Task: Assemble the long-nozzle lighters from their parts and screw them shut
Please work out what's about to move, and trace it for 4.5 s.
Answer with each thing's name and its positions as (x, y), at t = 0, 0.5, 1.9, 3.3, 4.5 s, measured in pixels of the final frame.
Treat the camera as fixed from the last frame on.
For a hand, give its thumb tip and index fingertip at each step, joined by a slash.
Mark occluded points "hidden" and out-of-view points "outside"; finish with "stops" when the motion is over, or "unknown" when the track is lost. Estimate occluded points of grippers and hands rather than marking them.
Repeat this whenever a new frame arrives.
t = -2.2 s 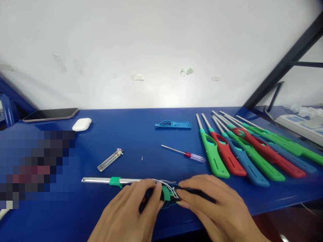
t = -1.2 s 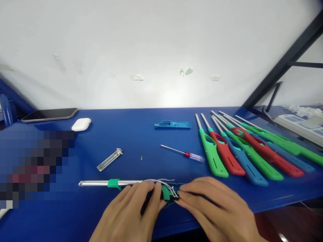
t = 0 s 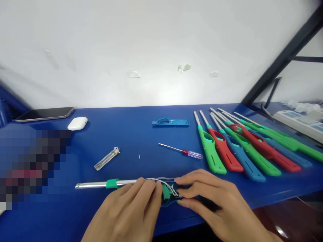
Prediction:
open blue lighter with metal nozzle: (164, 189) (157, 189) (157, 189) (154, 192) (151, 187)
left hand: (144, 207)/(160, 189) (128, 187)/(136, 190) (112, 192)/(139, 182) (131, 198)/(146, 188) (123, 194)/(144, 189)
right hand: (180, 199)/(179, 200) (181, 201)/(180, 200) (180, 201)/(177, 198) (158, 185)/(150, 188) (160, 186)/(149, 189)

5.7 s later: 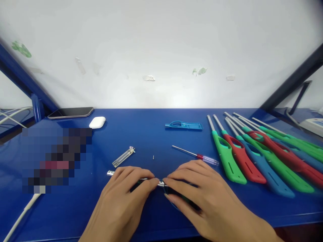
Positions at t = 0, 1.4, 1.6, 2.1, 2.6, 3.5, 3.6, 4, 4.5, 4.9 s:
open blue lighter with metal nozzle: (165, 186) (165, 187) (166, 187) (172, 187) (177, 188) (176, 187) (175, 187) (178, 187) (169, 190) (169, 190)
left hand: (143, 181)/(159, 182) (141, 181)/(161, 188) (136, 187)/(161, 188) (154, 195)/(162, 193) (149, 195)/(173, 184) (153, 196)/(172, 190) (153, 197)/(172, 190) (150, 197)/(173, 184) (122, 150)/(122, 144) (113, 155)/(115, 159)
right hand: (168, 191)/(162, 187) (170, 192)/(164, 192) (170, 188)/(164, 182) (194, 192)/(184, 175) (196, 193)/(182, 182) (194, 194)/(184, 185) (194, 195)/(184, 185) (199, 182)/(188, 176) (166, 144)/(163, 143) (134, 151)/(133, 144)

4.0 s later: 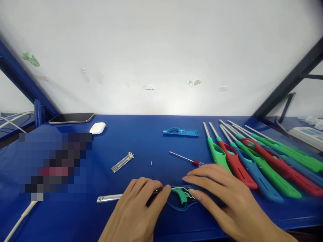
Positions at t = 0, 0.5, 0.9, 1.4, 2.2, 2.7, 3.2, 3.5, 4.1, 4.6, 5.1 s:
open blue lighter with metal nozzle: (174, 193) (166, 195) (166, 195) (166, 195) (166, 195) (166, 195) (166, 195) hidden hidden hidden hidden
clear gas tank: (123, 163) (123, 163) (117, 163) (114, 167) (114, 142) (110, 144) (116, 141) (130, 145) (133, 149) (131, 139) hidden
small metal valve lever: hidden hidden (129, 154) (130, 154) (132, 155) (129, 154) (143, 125) (139, 119) (146, 130) (149, 110) (148, 115)
left hand: (147, 203)/(170, 190) (121, 156)/(121, 150) (112, 161)/(113, 165) (110, 165)/(111, 167) (118, 144)/(127, 142) (116, 144)/(123, 143) (127, 141)/(133, 138) (141, 141)/(141, 141) (152, 141)/(142, 145) (148, 133)/(142, 141) (130, 129)/(131, 151)
right hand: (194, 188)/(184, 182) (164, 150)/(161, 150) (132, 157)/(132, 150) (132, 161)/(129, 154) (133, 158)/(132, 151) (127, 155)/(127, 148) (140, 126)/(146, 123) (147, 117)/(141, 125) (143, 140)/(159, 142) (143, 117)/(160, 138) (142, 125)/(157, 139)

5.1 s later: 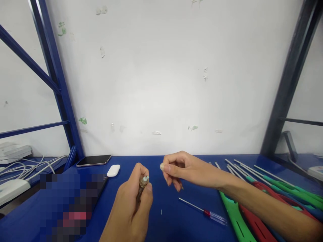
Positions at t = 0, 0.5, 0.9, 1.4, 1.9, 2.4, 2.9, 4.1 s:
clear gas tank: (143, 185) (135, 195) (133, 197) (129, 193) (146, 176) (149, 185) (149, 183) (151, 184)
small metal valve lever: (161, 166) (163, 175) (165, 183) (159, 177) (160, 173) (160, 176) stops
left hand: (151, 175)/(150, 192) (164, 182)/(164, 185) (163, 182)/(162, 188) (159, 176)/(157, 181) (152, 173)/(157, 182) (162, 177)/(161, 187) (160, 176)/(161, 186) (157, 179)/(161, 180)
right hand: (158, 173)/(167, 183) (164, 188)/(170, 199) (162, 184)/(171, 197) (160, 186)/(165, 188) (158, 177)/(165, 184) (158, 182)/(167, 191) (160, 182)/(167, 190) (159, 172)/(166, 191)

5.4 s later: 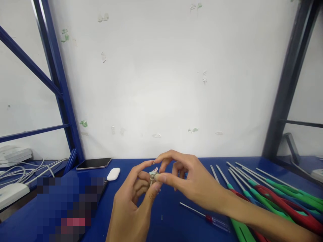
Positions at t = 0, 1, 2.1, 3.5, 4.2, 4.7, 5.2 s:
clear gas tank: (153, 179) (195, 171) outside outside outside outside outside
small metal valve lever: (155, 171) (189, 158) outside outside outside outside hidden
left hand: (158, 177)/(154, 165) (166, 189)/(168, 187) outside outside outside outside outside
right hand: (155, 177)/(151, 168) (190, 162)/(191, 167) outside (216, 239)/outside (213, 239)/outside (212, 241)/outside outside

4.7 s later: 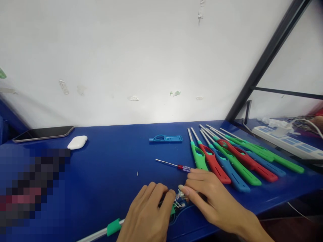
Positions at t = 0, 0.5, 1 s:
left hand: (159, 203)/(174, 196) (179, 211)/(176, 201) (181, 210)/(177, 195)

